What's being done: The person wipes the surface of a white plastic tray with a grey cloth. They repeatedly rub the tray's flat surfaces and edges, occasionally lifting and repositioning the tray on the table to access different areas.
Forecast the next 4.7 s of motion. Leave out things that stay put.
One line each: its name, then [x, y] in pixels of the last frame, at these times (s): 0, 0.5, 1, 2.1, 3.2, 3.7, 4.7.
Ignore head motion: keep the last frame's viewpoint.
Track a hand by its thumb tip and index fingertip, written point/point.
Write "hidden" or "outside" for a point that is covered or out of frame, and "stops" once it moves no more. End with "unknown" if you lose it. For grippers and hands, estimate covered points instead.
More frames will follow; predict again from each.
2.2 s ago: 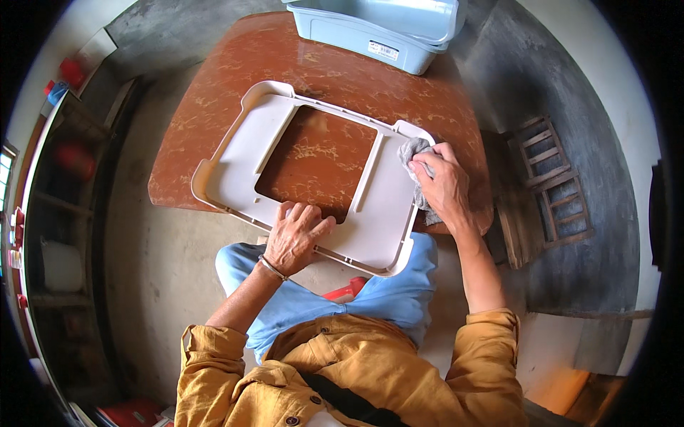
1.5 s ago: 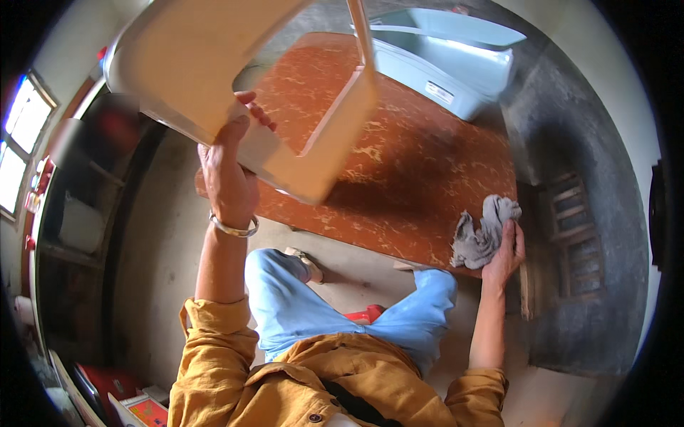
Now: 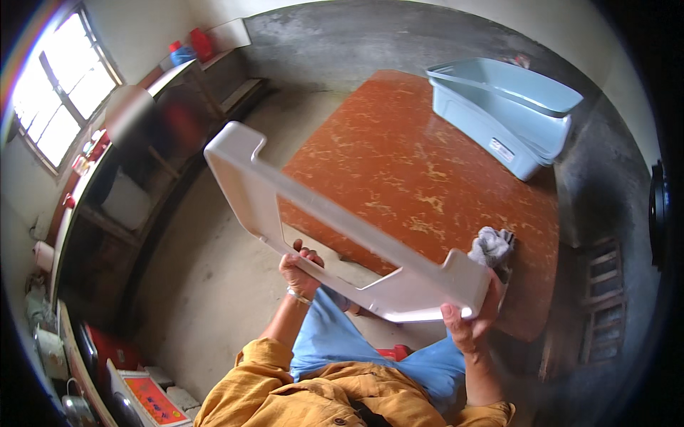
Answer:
white plastic tray with cutout: [337, 240] [333, 259] [343, 258] [424, 197] [386, 184] [394, 186] [400, 197]
grey cloth: [492, 251] [492, 251] [492, 251] hidden [498, 273] [495, 269] [461, 247]
left hand: [293, 256]/[296, 242] [301, 269]/[305, 261] [306, 274]/[307, 266] [379, 217]/[366, 176] [370, 194]/[344, 157] [400, 246]/[431, 223] [400, 265]/[422, 247]
right hand: [442, 305]/[479, 267] [432, 314]/[467, 276] [433, 314]/[466, 276] [512, 206]/[494, 208] [478, 295]/[492, 281] [510, 273]/[507, 262] [431, 246]/[449, 227]

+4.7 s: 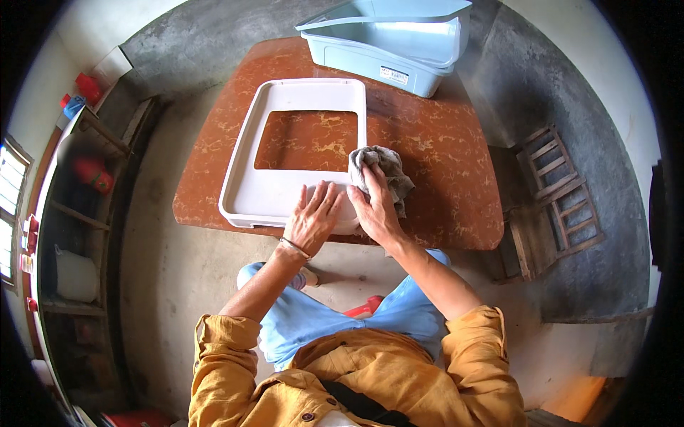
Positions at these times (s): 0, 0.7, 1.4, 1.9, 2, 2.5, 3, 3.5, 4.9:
white plastic tray with cutout: [301, 152] [300, 151] [300, 145] [297, 152] [296, 152] [298, 143] [279, 159] [279, 156] [292, 170]
grey cloth: [381, 176] [372, 182] [384, 146] [384, 159] [384, 158] [408, 153] [393, 161] [389, 179] [404, 171]
left hand: [327, 217]/[342, 191] [316, 220]/[333, 199] [273, 212]/[298, 172] [324, 195]/[325, 183] [324, 194]/[323, 183] [306, 197]/[303, 176] [340, 204]/[336, 186] [336, 205]/[335, 187] [348, 224]/[340, 181]
right hand: [350, 187]/[362, 162] [340, 197]/[346, 176] [353, 138]/[371, 124] [350, 149]/[375, 135] [350, 147]/[375, 133] [384, 136]/[390, 118] [358, 152]/[355, 141] [365, 176]/[362, 166] [375, 162]/[379, 150]

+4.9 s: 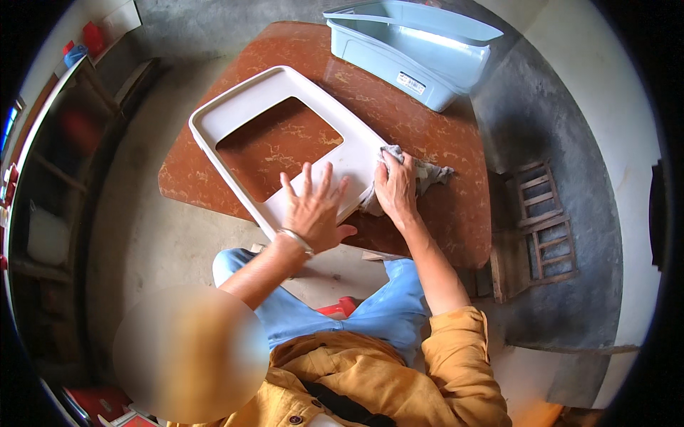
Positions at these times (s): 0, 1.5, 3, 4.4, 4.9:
white plastic tray with cutout: [291, 158] [297, 131] [305, 121] stops
grey cloth: [406, 178] [371, 154] [360, 162] [370, 159] [376, 152]
light blue plastic bin: [411, 53] [411, 53] [443, 58] [439, 62] [439, 62]
left hand: [341, 223]/[340, 177] [296, 218]/[308, 159] [307, 225]/[316, 172] [287, 210]/[301, 161] [330, 312]/[329, 304]
right hand: [377, 164]/[382, 153] [357, 129]/[369, 115] [453, 88]/[456, 87] [354, 146]/[353, 129] [351, 145]/[354, 130]

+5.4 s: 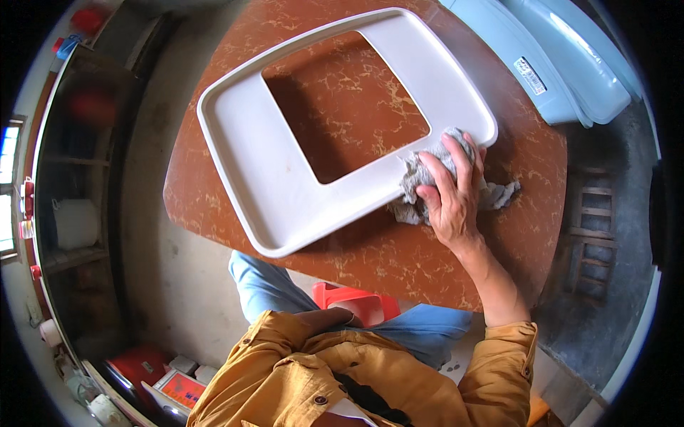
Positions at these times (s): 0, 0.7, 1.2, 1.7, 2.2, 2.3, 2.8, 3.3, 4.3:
white plastic tray with cutout: [344, 126] [344, 126] [320, 122] [330, 121] [296, 118] [286, 119] [293, 122] [287, 118] [300, 126]
grey cloth: [444, 181] [444, 176] [395, 191] [446, 191] [432, 202] [421, 205] [422, 185] [425, 152] [434, 103]
red plastic stool: [356, 303] [354, 278] stops
left hand: [394, 329]/[393, 319] [377, 291]/[381, 282] [322, 203]/[319, 151] [320, 198]/[329, 153] [352, 231]/[357, 146] [360, 227]/[365, 152] [359, 237]/[374, 179] [366, 234]/[373, 178] [366, 242]/[382, 190]
right hand: [421, 191]/[424, 156] [400, 172]/[413, 150] [359, 194]/[364, 176] [384, 196]/[385, 173] [384, 214]/[385, 202] [372, 223]/[371, 211] [395, 180]/[396, 170] [411, 156]/[410, 111] [433, 111]/[450, 66]

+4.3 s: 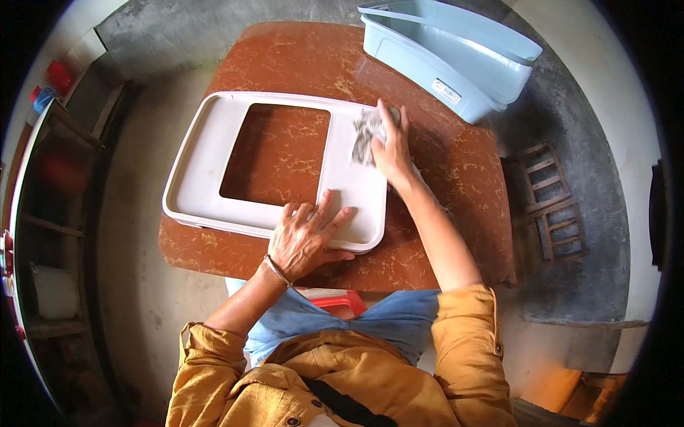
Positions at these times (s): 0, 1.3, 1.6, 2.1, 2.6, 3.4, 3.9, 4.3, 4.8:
white plastic tray with cutout: [278, 168] [299, 165] [301, 163] [306, 167] [291, 160] [281, 148] [276, 166] stops
grey cloth: [374, 136] [384, 199] [358, 123] [385, 182] [373, 114] [390, 156] [362, 121] [382, 183] [361, 109]
left hand: [346, 256]/[348, 208] [335, 248]/[350, 209] [347, 260]/[369, 222] [361, 275]/[376, 236] [306, 271]/[329, 235] [280, 214]/[299, 178] [342, 226]/[348, 205] [341, 229]/[350, 209] [323, 235]/[337, 216]
right hand: [375, 142]/[381, 103] [376, 202]/[363, 162] [362, 122]/[351, 87] [381, 187]/[387, 140] [370, 116]/[386, 82] [383, 153]/[391, 114] [365, 119]/[366, 89] [380, 186]/[380, 142] [366, 105]/[366, 75]

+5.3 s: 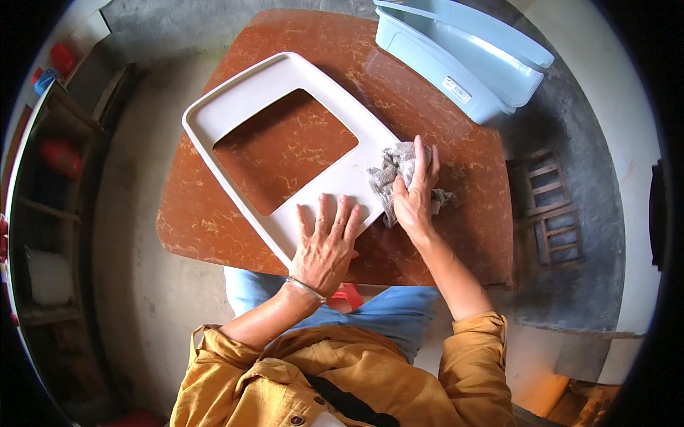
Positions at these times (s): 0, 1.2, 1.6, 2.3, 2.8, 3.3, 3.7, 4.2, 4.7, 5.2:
white plastic tray with cutout: [291, 158] [311, 132] [305, 161] [309, 163] [298, 156] [304, 149] [310, 149] [316, 153] [297, 133] [311, 144]
grey cloth: [401, 181] [368, 107] [389, 182] [389, 187] [398, 104] [410, 182] [389, 108] [416, 168] [401, 120] [407, 170]
left hand: [351, 253]/[357, 208] [290, 232]/[320, 201] [351, 277]/[370, 234] [350, 274]/[374, 252] [301, 259]/[334, 243] [354, 219]/[363, 179] [352, 208]/[362, 190] [353, 220]/[364, 203] [282, 197]/[300, 187] [346, 230]/[359, 201]
right hand: [400, 177]/[416, 136] [370, 111]/[379, 77] [381, 190]/[397, 139] [388, 189]/[406, 143] [400, 102]/[408, 72] [409, 179]/[433, 141] [394, 110]/[394, 78] [417, 166]/[424, 121] [397, 117]/[407, 90] [398, 151]/[401, 125]

